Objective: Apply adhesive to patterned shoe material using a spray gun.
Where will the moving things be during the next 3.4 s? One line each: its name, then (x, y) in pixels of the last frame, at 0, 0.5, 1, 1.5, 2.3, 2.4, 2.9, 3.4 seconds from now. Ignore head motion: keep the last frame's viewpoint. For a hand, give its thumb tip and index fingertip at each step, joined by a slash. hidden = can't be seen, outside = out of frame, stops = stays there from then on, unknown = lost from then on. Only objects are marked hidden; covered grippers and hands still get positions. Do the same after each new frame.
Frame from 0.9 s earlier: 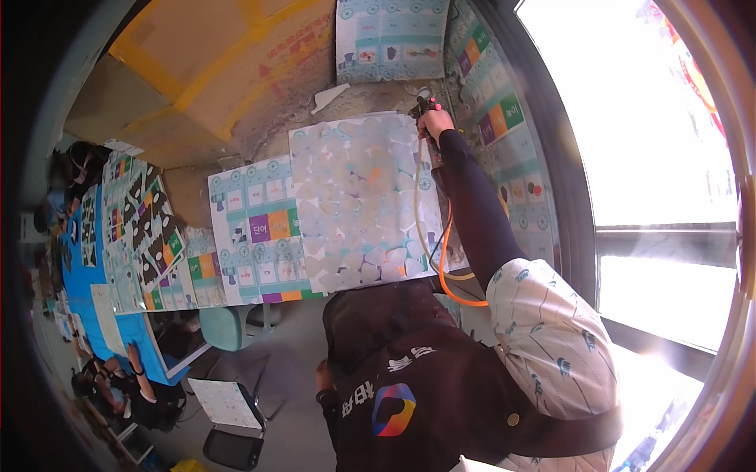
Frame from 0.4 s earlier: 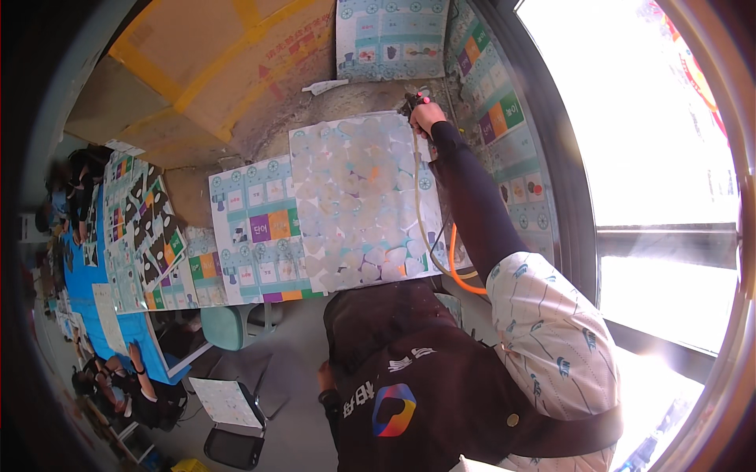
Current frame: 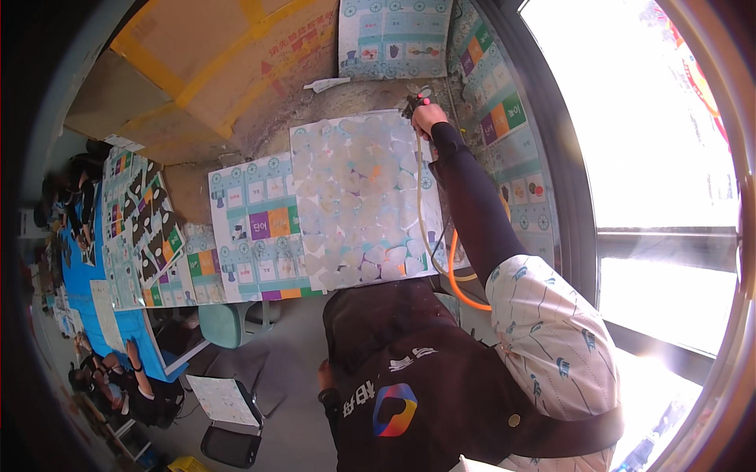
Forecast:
black spray gun with hoses: (415, 104) (430, 121) (433, 120) (413, 128) (431, 143) (427, 146) (434, 153) (462, 260)
left hand: (329, 359)/(333, 357) (330, 358)/(331, 358) (326, 358)/(329, 356) (322, 359)/(325, 356) (328, 358)/(328, 357) (328, 358)/(328, 356) (321, 354)/(319, 351) (305, 290)/(302, 287)
right hand: (418, 118)/(418, 124) (429, 136)/(430, 142) (433, 136)/(433, 142) (416, 140)/(419, 146) (436, 160)/(437, 163) (435, 161)/(437, 164) (437, 172)/(434, 168) (463, 267)/(468, 251)

